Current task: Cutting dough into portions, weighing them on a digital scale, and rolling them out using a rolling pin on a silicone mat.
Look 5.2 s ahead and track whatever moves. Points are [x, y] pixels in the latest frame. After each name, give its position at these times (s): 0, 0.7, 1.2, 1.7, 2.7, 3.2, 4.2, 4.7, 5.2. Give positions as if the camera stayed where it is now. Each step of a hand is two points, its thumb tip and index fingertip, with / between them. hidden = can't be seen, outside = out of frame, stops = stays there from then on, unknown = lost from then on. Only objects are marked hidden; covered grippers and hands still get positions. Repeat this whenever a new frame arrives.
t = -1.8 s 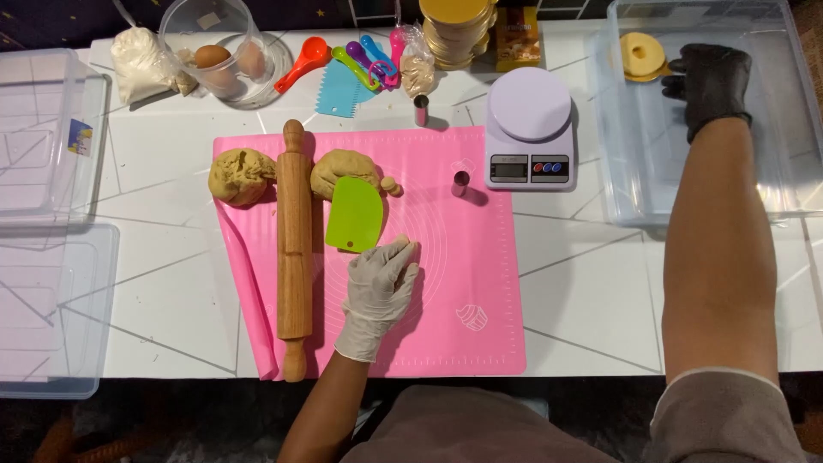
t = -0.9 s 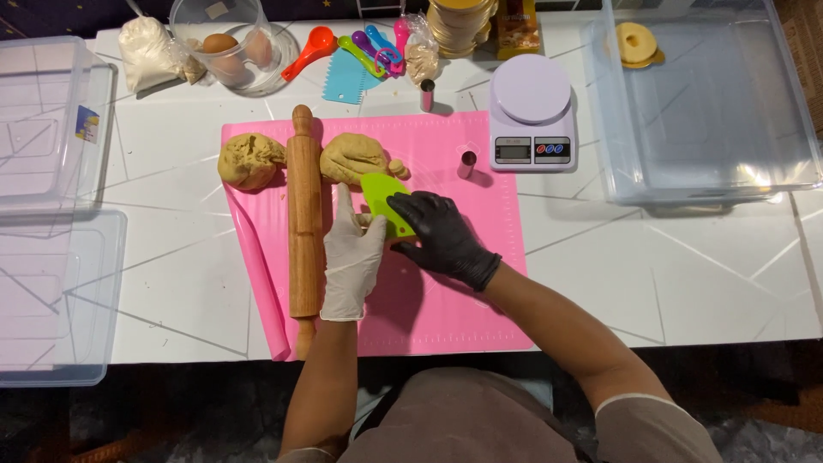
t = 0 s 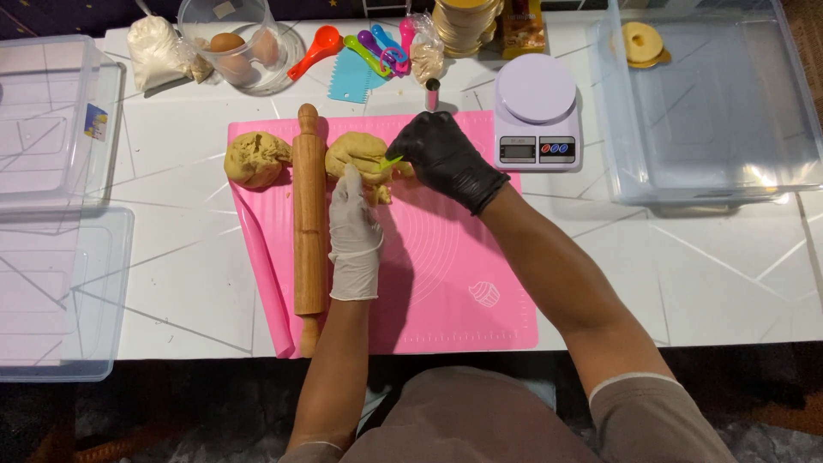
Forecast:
green plastic dough scraper: [390, 162] [375, 160] [393, 149] [364, 180] [412, 174] [388, 196] [377, 137] stops
small portion of yellow dough: hidden [380, 184] [388, 178] [376, 194] [391, 189] [390, 198] [395, 189] [393, 191] [402, 183]
left hand: [367, 197]/[349, 164] [351, 155]/[340, 149] [357, 164]/[348, 148] [350, 151]/[343, 140] [360, 160]/[344, 138] [356, 161]/[343, 136] [353, 161]/[346, 147] [358, 163]/[344, 136] [357, 161]/[345, 139]
right hand: [393, 160]/[392, 161] [386, 148]/[378, 152] [400, 148]/[392, 145] [370, 160]/[358, 176] [417, 176]/[406, 177] [402, 188]/[389, 191] [400, 128]/[404, 127] [395, 201]/[402, 200] [402, 204]/[384, 185]

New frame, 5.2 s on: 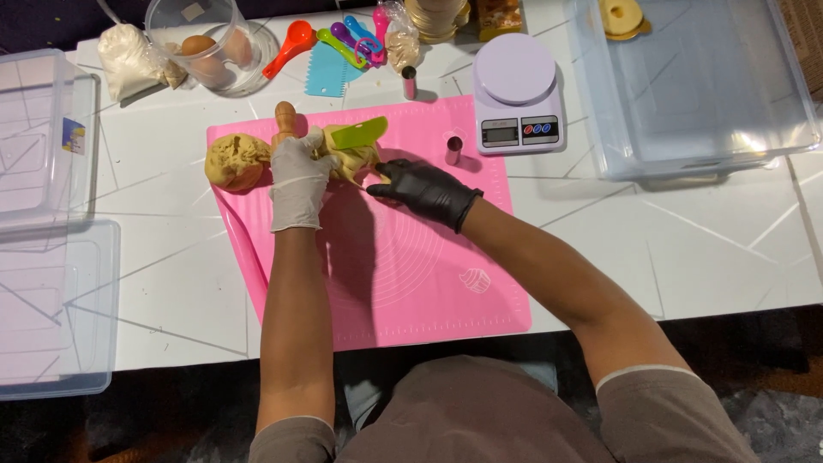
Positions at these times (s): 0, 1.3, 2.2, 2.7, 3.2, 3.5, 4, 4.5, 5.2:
small portion of yellow dough: [383, 177] [525, 117] [514, 117] [521, 64] [521, 47] [522, 48] [516, 64] stops
left hand: [339, 159]/[324, 136] [367, 215]/[358, 189] [370, 211]/[361, 190] [368, 212]/[362, 192] [371, 210]/[363, 190] [370, 211]/[362, 190] [371, 211]/[363, 189] [378, 215]/[367, 189] [378, 215]/[366, 189]
right hand: [386, 199]/[366, 181] [518, 119]/[514, 104] [512, 108]/[517, 74] [519, 61]/[519, 34] [515, 50]/[517, 28] [515, 51]/[517, 27] [510, 67]/[516, 39] [452, 224]/[463, 229] [453, 224]/[464, 230]

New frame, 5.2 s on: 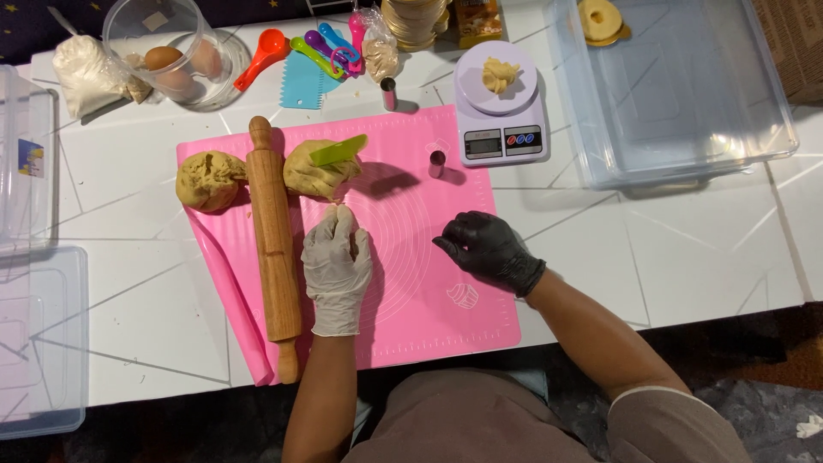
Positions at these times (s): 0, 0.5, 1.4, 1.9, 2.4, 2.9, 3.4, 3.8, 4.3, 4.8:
green plastic dough scraper: [338, 150] [335, 153] [339, 166] [348, 145] [381, 179] [347, 158] [310, 155] [313, 136] stops
left hand: [361, 231]/[348, 205] [338, 231]/[329, 199] [312, 167]/[310, 137] [308, 167]/[310, 143] [315, 165]/[304, 136] [330, 181]/[332, 154] [306, 162]/[308, 162] [311, 164]/[305, 156] [299, 160]/[290, 151] [309, 167]/[291, 150]
right hand: [438, 240]/[450, 245] [354, 170]/[344, 126] [385, 126]/[349, 139] [381, 116]/[345, 123] [403, 159]/[368, 166] [375, 132]/[339, 136] [329, 136]/[292, 129] [337, 162]/[352, 154] [445, 88]/[437, 80] [516, 62]/[507, 56]

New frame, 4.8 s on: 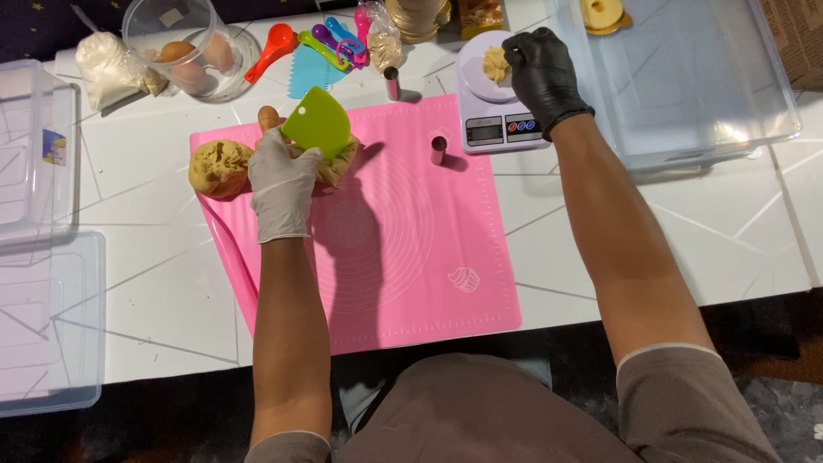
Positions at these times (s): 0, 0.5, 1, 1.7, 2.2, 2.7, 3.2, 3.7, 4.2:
small portion of yellow dough: [496, 64] [496, 64] [496, 64] [496, 64] [501, 64] [496, 70] [470, 190] [441, 231] [446, 228]
left hand: [312, 153]/[295, 138] [378, 187]/[367, 170] [389, 197]/[390, 186] [388, 196]/[392, 186] [383, 195]/[392, 186] [383, 200]/[395, 190] [391, 200]/[394, 197] [435, 251]/[431, 223] [446, 247]/[426, 214]
right hand: [515, 51]/[506, 45] [478, 200]/[477, 196] [476, 204]/[477, 202] [477, 193]/[476, 188] [514, 64]/[511, 32] [498, 81]/[487, 54] [462, 200]/[450, 171] [451, 247]/[444, 220] [454, 233]/[447, 206]

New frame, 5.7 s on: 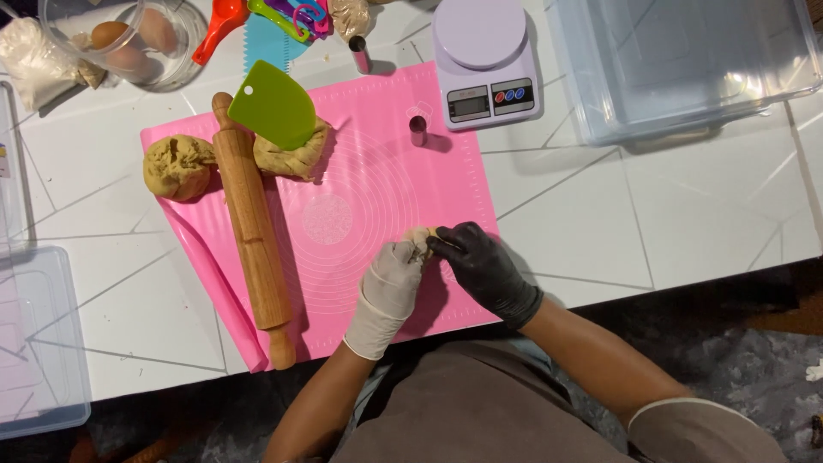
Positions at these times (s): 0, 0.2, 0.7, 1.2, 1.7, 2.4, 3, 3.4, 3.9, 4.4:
wooden rolling pin: [252, 229] [252, 229] [248, 224] [275, 267] [439, 276] [431, 260] [432, 263] [413, 222] [433, 283] [432, 210]
left hand: [423, 246]/[419, 244] [412, 272]/[411, 252] [286, 273]/[246, 264] [241, 343]/[212, 321] [382, 305]/[380, 256] [376, 272]/[363, 219] [371, 277]/[314, 216] [316, 189]/[229, 183] [376, 308]/[337, 252] [350, 240]/[353, 195]
right hand: [444, 247]/[432, 242] [451, 244]/[437, 240] [426, 275]/[415, 274] [488, 280]/[520, 228] [519, 276]/[502, 231] [496, 244]/[493, 204] [495, 253]/[511, 194] [475, 174]/[493, 111] [501, 291]/[506, 246] [492, 221]/[505, 174]

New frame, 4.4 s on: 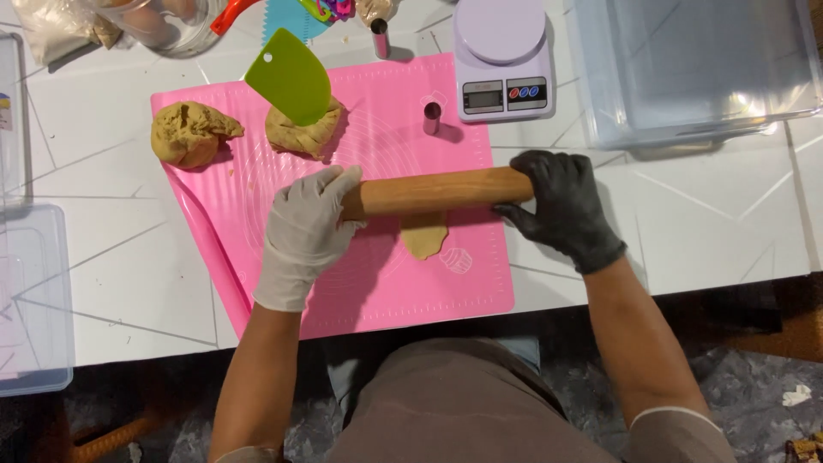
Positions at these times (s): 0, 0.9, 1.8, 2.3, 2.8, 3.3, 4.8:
wooden rolling pin: [437, 192] [436, 238] [441, 276] [433, 214] [445, 273] [437, 225] [432, 185]
small portion of yellow dough: [424, 233] [432, 214] [438, 269] [428, 224] [437, 247] [430, 194] [422, 188]
left hand: [352, 217]/[359, 170] [381, 251]/[364, 216] [398, 301]/[373, 242] [374, 178]/[363, 140] [421, 324]/[389, 247] [408, 222]/[364, 148] [393, 140]/[345, 97]
right hand: [496, 207]/[512, 160] [489, 250]/[505, 224] [490, 290]/[493, 248] [477, 172]/[483, 135] [501, 283]/[496, 243] [482, 214]/[494, 155] [469, 126]/[496, 58]

